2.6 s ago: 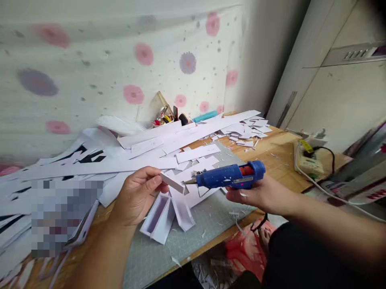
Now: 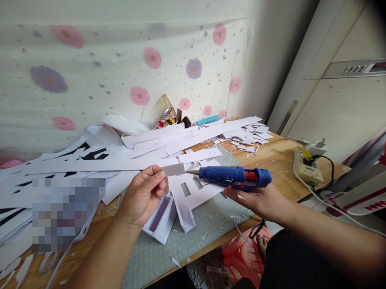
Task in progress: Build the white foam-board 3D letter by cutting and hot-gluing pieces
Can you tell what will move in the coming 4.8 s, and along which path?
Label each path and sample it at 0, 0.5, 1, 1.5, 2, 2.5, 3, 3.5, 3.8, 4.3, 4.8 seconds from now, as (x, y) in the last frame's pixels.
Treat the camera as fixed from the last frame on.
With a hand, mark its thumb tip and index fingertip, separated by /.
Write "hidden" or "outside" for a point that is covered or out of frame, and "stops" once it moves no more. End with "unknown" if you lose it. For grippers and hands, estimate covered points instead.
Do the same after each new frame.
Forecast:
blue hot glue gun: (234, 177) (231, 180) (219, 186) (207, 192) (206, 191) (212, 186) (218, 183) (222, 181) (223, 179) (219, 186) (213, 188)
left hand: (167, 175)/(161, 178) (166, 175)/(160, 178) (167, 176)/(160, 183) (164, 172)/(158, 183) stops
right hand: (225, 192)/(231, 190) (221, 193)/(229, 193) (216, 197)/(215, 191) (210, 202)/(209, 194) (208, 198)/(212, 194) (214, 193)/(217, 191) (219, 189)/(223, 188) (221, 187)/(226, 187) (221, 187)/(226, 187) (219, 192)/(220, 188) (216, 194)/(212, 187)

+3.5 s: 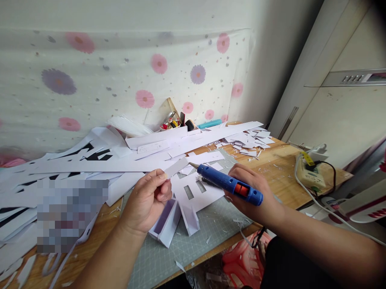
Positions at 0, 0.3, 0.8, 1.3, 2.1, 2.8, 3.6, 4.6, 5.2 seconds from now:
blue hot glue gun: (229, 184) (229, 182) (226, 189) (221, 191) (226, 187) (231, 182) (234, 175) (262, 157) (269, 161)
small white foam-board strip: (176, 168) (176, 168) (177, 168) (177, 168) (176, 167) (176, 169) (173, 167) (180, 178) (185, 186)
left hand: (169, 177)/(160, 186) (170, 176)/(161, 185) (170, 177)/(161, 185) (171, 177)/(163, 186) (169, 176)/(162, 185) (169, 177)/(161, 184) (167, 177)/(157, 184) (171, 179)/(169, 178) (174, 186)/(172, 186)
right hand: (227, 190)/(231, 190) (227, 190)/(231, 190) (225, 195)/(226, 191) (222, 197)/(218, 190) (226, 193)/(225, 189) (224, 190)/(228, 190) (222, 191)/(227, 191) (256, 165)/(263, 166) (234, 174)/(230, 167)

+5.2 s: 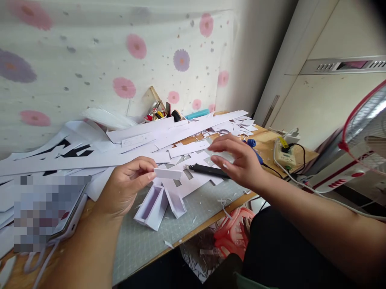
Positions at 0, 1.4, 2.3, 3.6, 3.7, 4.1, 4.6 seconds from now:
small white foam-board strip: (168, 173) (174, 199) (178, 202) (184, 208) stops
left hand: (156, 174)/(153, 174) (163, 192)/(160, 198) (170, 196)/(168, 203) (181, 198)/(178, 207) (182, 199)/(178, 207) (181, 200)/(178, 209) (179, 200)/(177, 210)
right hand: (213, 158)/(209, 152) (174, 191)/(168, 194) (175, 191)/(168, 193) (176, 190)/(172, 193) stops

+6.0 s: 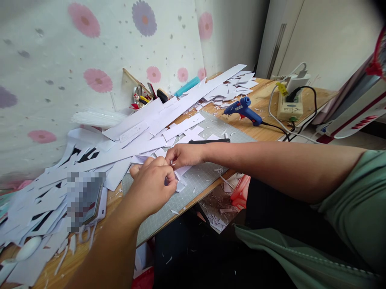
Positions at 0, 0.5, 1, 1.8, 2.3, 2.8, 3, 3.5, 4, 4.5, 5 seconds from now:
small white foam-board strip: (179, 186) (180, 186) (167, 178) stops
left hand: (170, 180)/(171, 189) (169, 180)/(171, 188) (154, 176)/(155, 178) (170, 196)/(175, 183) (171, 197)/(177, 183) (165, 202)/(168, 194) (165, 203)/(167, 199) (168, 204)/(169, 202) (170, 206)/(171, 204) (172, 210)/(171, 204) (185, 221)/(182, 207)
right hand: (171, 170)/(168, 174) (171, 170)/(168, 173) (168, 170)/(165, 172) (173, 173)/(181, 174) (175, 174)/(180, 175) (173, 175)/(173, 177) (175, 180)/(173, 181) (173, 184)/(174, 182) (171, 181)/(172, 181) (176, 173)/(184, 177) (176, 177)/(184, 182)

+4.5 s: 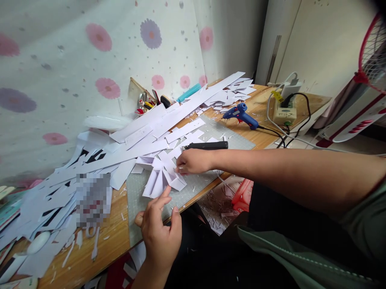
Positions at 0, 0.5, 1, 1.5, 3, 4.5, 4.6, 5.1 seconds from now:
left hand: (173, 207)/(172, 200) (184, 217)/(182, 204) (188, 221)/(187, 204) (188, 218)/(189, 205) (176, 209)/(178, 205) (147, 185)/(147, 187) (145, 183)/(145, 186) (148, 181)/(150, 179)
right hand: (177, 172)/(185, 176) (177, 176)/(184, 181) (180, 178)/(184, 182) (180, 178)/(185, 181) (172, 178)/(186, 179) (193, 157)/(190, 156) stops

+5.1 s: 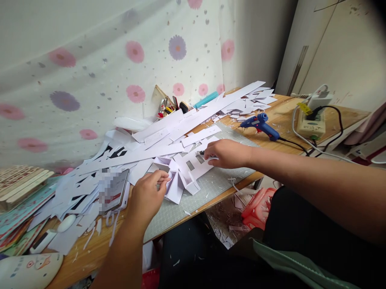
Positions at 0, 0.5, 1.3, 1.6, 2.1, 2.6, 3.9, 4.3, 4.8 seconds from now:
left hand: (165, 180)/(167, 179) (172, 185)/(172, 183) (150, 167)/(144, 165) (159, 166)/(152, 164) (168, 171)/(162, 168) (173, 180)/(167, 168) (163, 186)/(166, 191) (171, 192)/(170, 195) (171, 198)/(172, 187)
right hand: (210, 162)/(207, 162) (208, 165)/(205, 164) (183, 176)/(177, 171) (165, 186)/(166, 187) (169, 188)/(162, 171) (179, 161)/(181, 165) (176, 188)/(175, 188) (173, 198)/(160, 193) unknown

